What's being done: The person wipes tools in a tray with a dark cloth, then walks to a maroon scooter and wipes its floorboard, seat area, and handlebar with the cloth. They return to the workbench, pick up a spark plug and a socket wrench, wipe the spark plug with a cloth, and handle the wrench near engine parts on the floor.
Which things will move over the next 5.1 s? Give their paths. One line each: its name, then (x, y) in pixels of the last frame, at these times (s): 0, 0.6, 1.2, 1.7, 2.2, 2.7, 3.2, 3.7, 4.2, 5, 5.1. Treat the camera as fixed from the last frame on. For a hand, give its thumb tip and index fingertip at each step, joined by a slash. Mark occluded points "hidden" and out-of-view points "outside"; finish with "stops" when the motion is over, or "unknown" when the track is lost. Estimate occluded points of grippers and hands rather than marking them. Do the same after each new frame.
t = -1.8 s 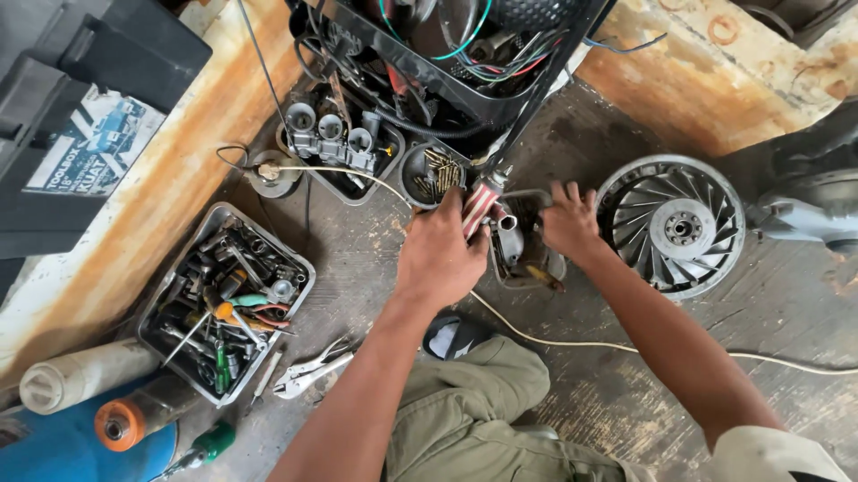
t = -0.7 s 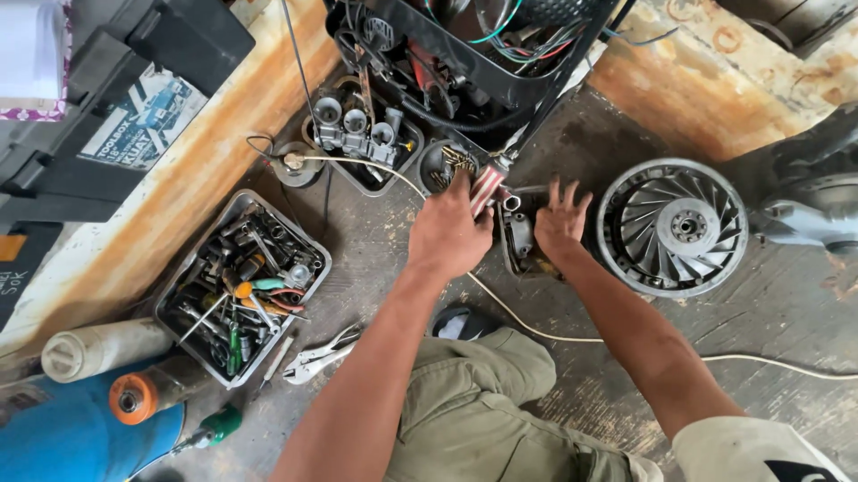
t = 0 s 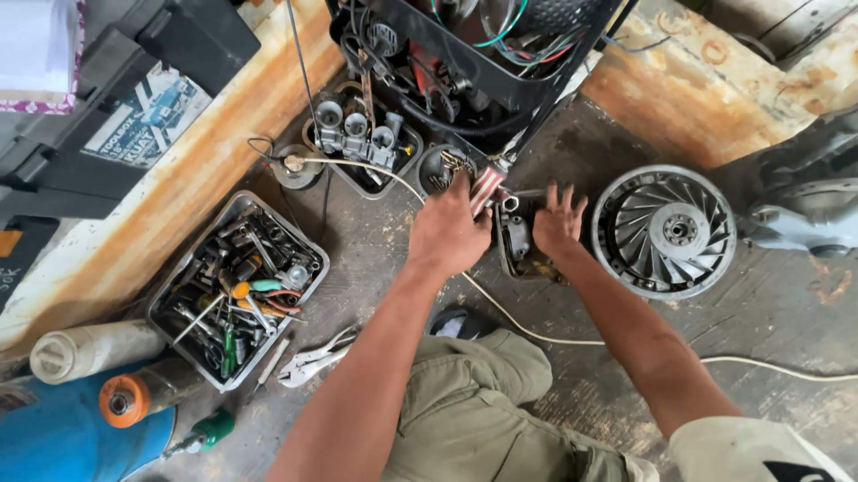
red-handled socket wrench: (485, 187) (505, 192) (488, 183) (443, 164) (300, 286) (306, 336) (293, 355) (332, 353) (332, 359) (315, 381) (315, 381)
white spark plug: hidden hidden hidden hidden (469, 236) (402, 262) (381, 268) (380, 285) (387, 282) (351, 290) (351, 289)
dark spark plug: hidden hidden hidden hidden (495, 230) (426, 257) (405, 259) (405, 279) (412, 276) (378, 279) (382, 274)
left hand: (486, 214)/(471, 198) (501, 219)/(489, 201) (488, 214)/(474, 197) (452, 189)/(434, 178) (330, 284)/(330, 267) (330, 324)/(329, 322) (314, 344)/(314, 351) (344, 355)/(334, 363) (349, 358)/(327, 369) (344, 301)/(352, 288) (328, 302)/(351, 285)
right hand: (541, 213)/(543, 214) (536, 224)/(546, 224) (540, 226)/(541, 224) (544, 217)/(554, 213) (485, 246)/(480, 227) (414, 273)/(408, 258) (392, 275)/(384, 259) (396, 296)/(389, 279) (399, 292)/(396, 273) (365, 299)/(347, 280) (366, 294)/(352, 276)

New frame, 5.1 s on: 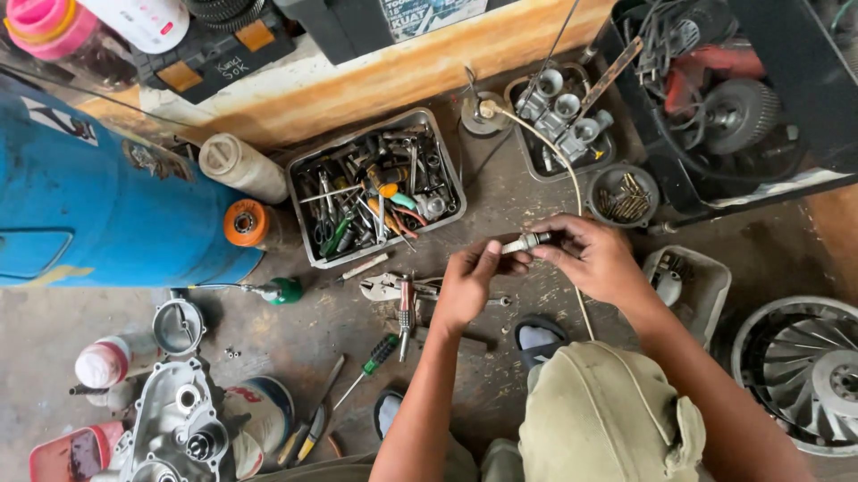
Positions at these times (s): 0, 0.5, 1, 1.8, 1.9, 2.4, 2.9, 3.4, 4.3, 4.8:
white spark plug: (523, 242) (533, 243) (540, 244) (560, 258) (562, 260) (499, 246) (466, 269) (470, 289) (472, 280) (487, 292)
dark spark plug: (567, 245) (585, 247) (594, 248) (616, 275) (620, 277) (665, 183) (647, 185) (633, 187) hidden hidden
brown cloth: (599, 248) (599, 248) (599, 248) (599, 248) (599, 248) (599, 248) (581, 249) (575, 246) (488, 308) (520, 289)
left hand: (494, 241)/(517, 239) (497, 241)/(526, 234) (505, 239)/(534, 232) (553, 271)/(555, 245) (556, 274)/(556, 247) (501, 259)/(499, 245) (474, 287)/(465, 262) (480, 304)/(476, 282) (485, 284)/(481, 274) (492, 297)/(492, 278)
right hand: (538, 254)/(537, 231) (551, 252)/(552, 230) (558, 254)/(563, 233) (576, 275)/(585, 251) (580, 277)/(588, 253) (659, 199)/(645, 191) (585, 248)/(587, 233) (600, 221)/(616, 208) (488, 285)/(508, 279) (496, 257)/(500, 277)

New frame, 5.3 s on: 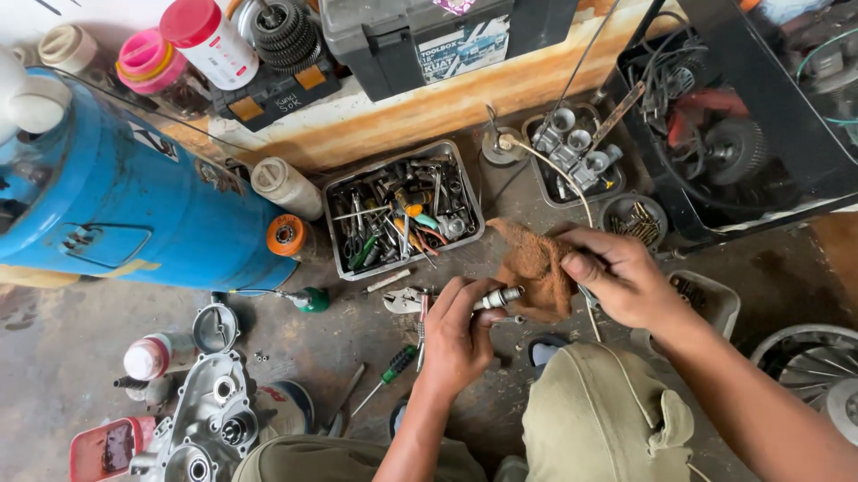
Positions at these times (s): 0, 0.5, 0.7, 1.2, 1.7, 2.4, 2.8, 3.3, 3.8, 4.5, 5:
white spark plug: (497, 299) (487, 298) (485, 293) (487, 287) (481, 281) (480, 294) (483, 286) (494, 303) (491, 305) (470, 289) (408, 261)
dark spark plug: (587, 291) hidden hidden hidden hidden (528, 273) (570, 258) hidden hidden hidden hidden
brown cloth: (536, 269) (505, 295) (496, 289) (516, 281) (516, 268) (512, 316) (519, 285) (530, 317) (532, 320) (516, 311) (520, 245)
left hand: (507, 311)/(501, 287) (508, 303)/(491, 286) (505, 301)/(483, 283) (499, 300)/(493, 282) (485, 290)/(479, 277) (498, 299)/(483, 289) (489, 299)/(477, 283) (516, 317)/(501, 285) (512, 323)/(503, 304) (476, 296)/(480, 289) (411, 271)/(412, 258)
right hand: (570, 255)/(547, 263) (528, 297)/(505, 271) (523, 299)/(514, 273) (534, 284)/(530, 274) (539, 271)/(530, 260) (497, 278)/(500, 282) (539, 263)/(522, 250) (537, 286)/(526, 269) (532, 317)/(521, 299) (524, 281)/(513, 284) (540, 205)/(526, 184)

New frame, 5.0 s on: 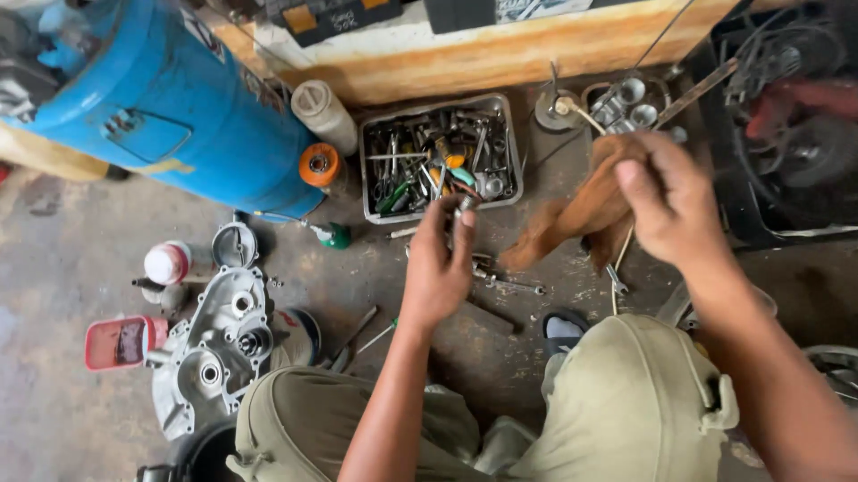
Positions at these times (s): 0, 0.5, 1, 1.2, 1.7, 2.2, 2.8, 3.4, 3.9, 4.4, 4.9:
red-handled socket wrench: (475, 272) (475, 272) (475, 272) (475, 272) (475, 272) (475, 272) (475, 272) (452, 261) (452, 256) (463, 223) (469, 245)
white spark plug: (466, 205) (478, 240) hidden hidden hidden (489, 241) (421, 213) (436, 241) (444, 256) (451, 232) (452, 246)
brown cloth: (590, 208) (495, 238) (490, 266) (499, 261) (495, 281) (516, 262) (584, 222) (562, 229) stops
left hand: (470, 215)/(468, 203) (483, 238)/(487, 235) (476, 240)/(472, 236) (479, 235)/(475, 244) (473, 229)/(472, 250) (494, 249)/(484, 234) (421, 217)/(424, 211) (468, 281)/(445, 274) (461, 277)/(445, 269) (479, 240)/(454, 235) (480, 260)/(455, 250)
right hand: (624, 167)/(610, 142) (492, 245)/(482, 221) (489, 240)/(498, 229) (502, 229)/(494, 222) (498, 222)/(504, 248) (522, 216)/(519, 231) (553, 169)/(563, 161) (479, 254)/(474, 236) (491, 246)/(489, 236) (482, 214)/(480, 218) (477, 248)/(474, 255)

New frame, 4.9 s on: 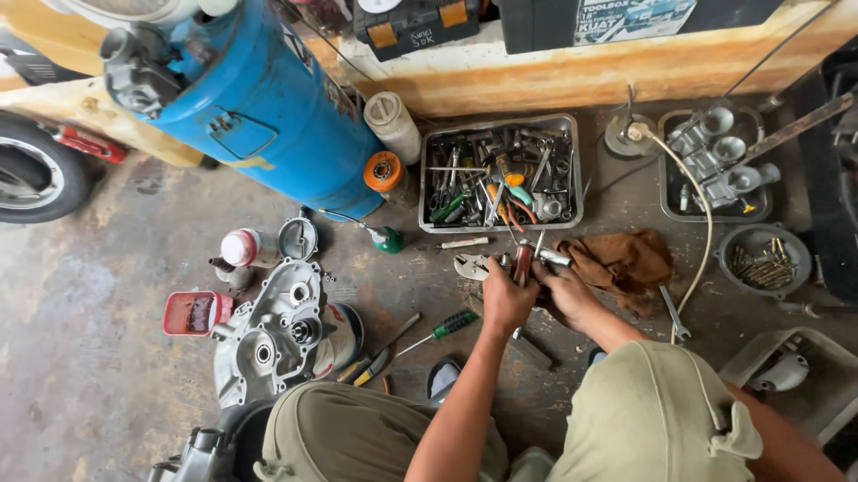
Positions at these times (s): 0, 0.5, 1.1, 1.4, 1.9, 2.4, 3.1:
red-handled socket wrench: (523, 262) (536, 241) (522, 233) (434, 270) outside outside hidden
white spark plug: (504, 261) (517, 245) (506, 238) (407, 278) outside hidden hidden
left hand: (532, 279)/(507, 266) (550, 262)/(520, 250) (535, 243)/(508, 237) (444, 274)/(418, 274) outside unknown
right hand: (530, 266)/(526, 273) (546, 242)/(542, 244) (521, 226)/(536, 236) (385, 256)/(443, 258) outside outside unknown

